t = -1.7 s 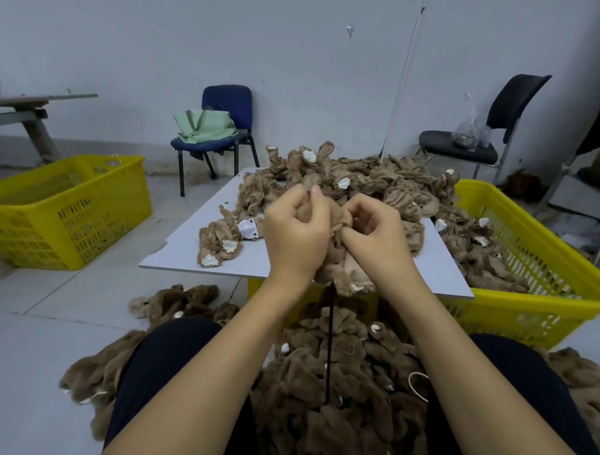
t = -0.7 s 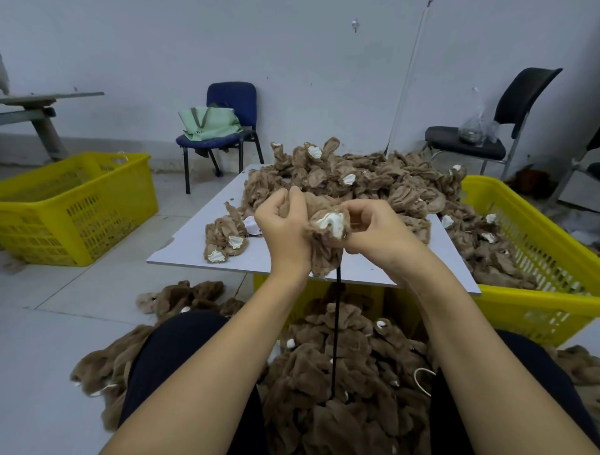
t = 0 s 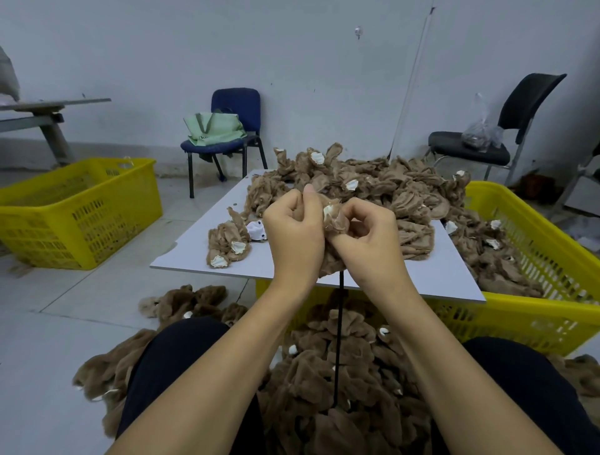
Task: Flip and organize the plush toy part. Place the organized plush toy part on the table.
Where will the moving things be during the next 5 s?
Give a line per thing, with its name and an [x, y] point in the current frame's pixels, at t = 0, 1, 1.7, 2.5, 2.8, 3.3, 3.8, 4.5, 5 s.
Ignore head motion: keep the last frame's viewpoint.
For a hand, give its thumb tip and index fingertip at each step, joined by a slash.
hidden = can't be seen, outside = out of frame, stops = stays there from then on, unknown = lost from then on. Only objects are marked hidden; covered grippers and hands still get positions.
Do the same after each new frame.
brown plush toy part: [331, 230] [326, 247] [335, 247] [327, 213] [328, 221] [310, 216] [319, 232] [320, 232] [306, 213]
left hand: [309, 186]/[304, 227] [296, 187]/[294, 218] [310, 207]/[312, 238] [328, 178]/[334, 185] [331, 199]/[333, 192] [309, 201]/[307, 196] [316, 197]/[314, 213] [312, 190]/[308, 214] [293, 178]/[291, 200]
right hand: [329, 229]/[341, 237] [335, 254]/[332, 232] [342, 245]/[351, 249] [333, 189]/[339, 195] [335, 197]/[333, 208] [315, 206]/[311, 208] [318, 227]/[326, 226] [322, 223]/[320, 223] [315, 185]/[297, 200]

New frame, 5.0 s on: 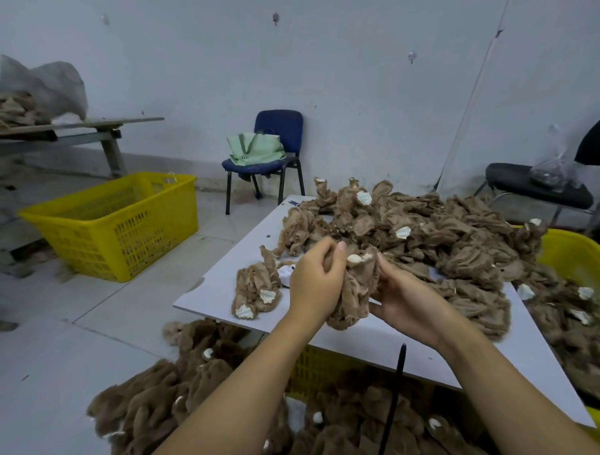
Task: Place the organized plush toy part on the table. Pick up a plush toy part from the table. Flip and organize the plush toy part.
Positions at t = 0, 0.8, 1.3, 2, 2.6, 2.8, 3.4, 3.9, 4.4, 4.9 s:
brown plush toy part: [354, 286] [338, 306] [339, 307] [326, 302] [339, 315] [340, 314] [336, 286] [353, 271] [346, 277] [340, 294]
left hand: [342, 242]/[336, 266] [319, 252]/[331, 278] [321, 261]/[322, 284] [311, 250]/[312, 269] [326, 269]/[324, 289] [329, 275]/[326, 292] [323, 246]/[321, 259] [345, 267]/[342, 277] [340, 288]/[345, 270] [333, 311]/[335, 297]
right hand: [369, 253]/[343, 266] [342, 298]/[350, 300] [338, 290]/[351, 295] [334, 280]/[324, 289] [341, 315]/[346, 312] [343, 311]/[350, 307] [337, 269]/[317, 272] [326, 283]/[350, 255] [322, 299]/[346, 258] [322, 322]/[335, 275]

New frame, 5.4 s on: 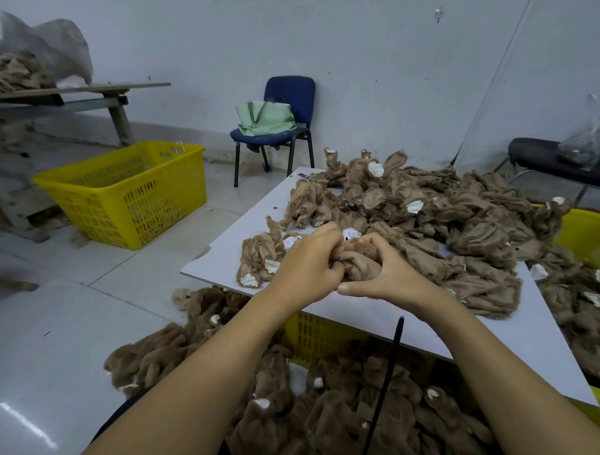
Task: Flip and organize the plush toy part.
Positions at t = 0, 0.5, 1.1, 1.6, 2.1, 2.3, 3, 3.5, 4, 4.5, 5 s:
brown plush toy part: [357, 262] [357, 261] [370, 269] [368, 271] [368, 271] [374, 276] [383, 262] [357, 259] [369, 259] [360, 258] [373, 254]
left hand: [330, 262]/[330, 258] [332, 245]/[355, 236] [358, 274]/[368, 260] [345, 272]/[346, 269] [350, 262]/[363, 258] [370, 272]/[367, 276] [350, 270]/[352, 269] [329, 234]/[337, 228] [364, 250]/[350, 255] [329, 235]/[328, 240] [349, 238]/[357, 236]
right hand: [338, 288]/[347, 252] [342, 257]/[351, 255] [372, 259]/[383, 252] [371, 265]/[367, 252] [382, 267]/[382, 259] [387, 264]/[388, 259] [386, 265]/[372, 249] [359, 252]/[341, 258] [361, 253]/[370, 249] [354, 257]/[385, 267] [385, 237]/[399, 250]

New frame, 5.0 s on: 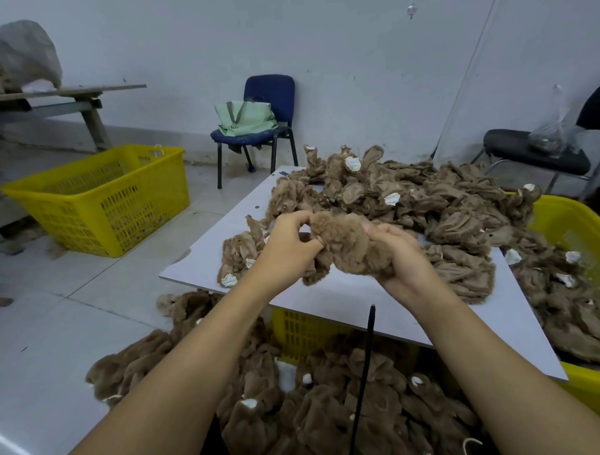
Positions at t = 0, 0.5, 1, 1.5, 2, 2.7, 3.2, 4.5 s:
brown plush toy part: [347, 246] [367, 243] [346, 241] [328, 242] [349, 237] [331, 243] [322, 236] [344, 279]
left hand: [324, 232]/[330, 229] [322, 257]/[349, 226] [330, 238]/[323, 237] [297, 223]/[284, 236] [338, 224]/[334, 218] [305, 231]/[293, 241] [294, 222]/[290, 213] [335, 245]/[333, 255]
right hand: [358, 229]/[372, 240] [381, 232]/[366, 227] [349, 243]/[333, 249] [339, 238]/[315, 258] [346, 232]/[341, 231] [325, 243]/[321, 235] [326, 241]/[322, 233] [334, 251]/[343, 250]

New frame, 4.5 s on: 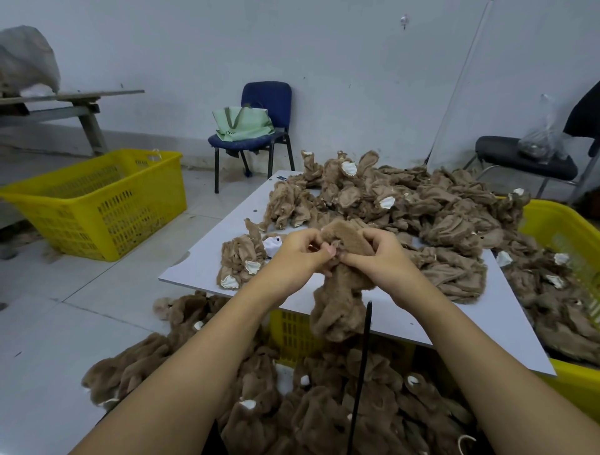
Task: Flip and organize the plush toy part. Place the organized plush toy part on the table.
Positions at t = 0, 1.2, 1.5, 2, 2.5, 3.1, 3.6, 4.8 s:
brown plush toy part: [341, 279] [325, 274] [334, 275] [331, 273] [342, 281] [325, 279] [332, 279] [342, 241]
left hand: [333, 245]/[331, 256] [305, 247]/[307, 238] [331, 246]/[325, 236] [317, 246]/[311, 248] [333, 255]/[332, 259] [326, 232]/[316, 236] [339, 226]/[331, 219] [339, 231]/[344, 221]
right hand: [332, 251]/[340, 251] [328, 240]/[320, 247] [350, 232]/[337, 232] [341, 240]/[330, 249] [351, 237]/[356, 238] [328, 249]/[323, 238] [335, 241]/[328, 259] [343, 244]/[337, 239]

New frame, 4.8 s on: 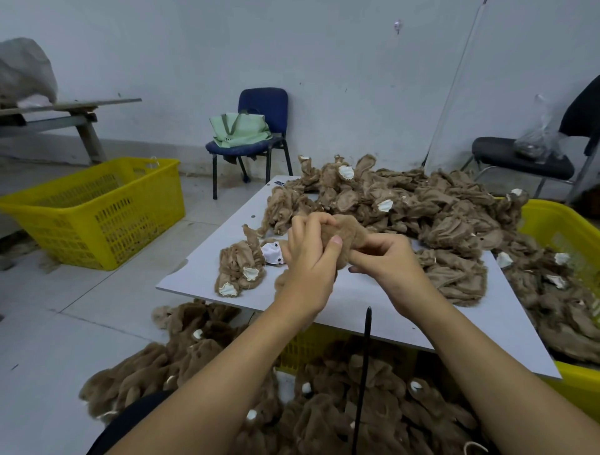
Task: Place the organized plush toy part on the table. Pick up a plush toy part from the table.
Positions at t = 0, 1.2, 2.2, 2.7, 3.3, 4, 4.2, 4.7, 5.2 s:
brown plush toy part: [339, 246] [328, 281] [328, 276] [332, 272] [331, 281] [325, 308] [325, 308] [309, 263] [315, 263]
left hand: [336, 236]/[341, 225] [334, 239]/[335, 226] [321, 231]/[321, 223] [323, 236]/[330, 230] [322, 251]/[328, 245] [307, 256]/[313, 260] [312, 262]/[322, 261] [294, 222]/[295, 214] [301, 229]/[302, 228]
right hand: [341, 249]/[335, 244] [338, 253]/[331, 246] [329, 239]/[325, 223] [329, 238]/[333, 221] [322, 259]/[333, 245] [312, 252]/[315, 265] [311, 247]/[317, 261] [303, 246]/[297, 243] [308, 238]/[307, 237]

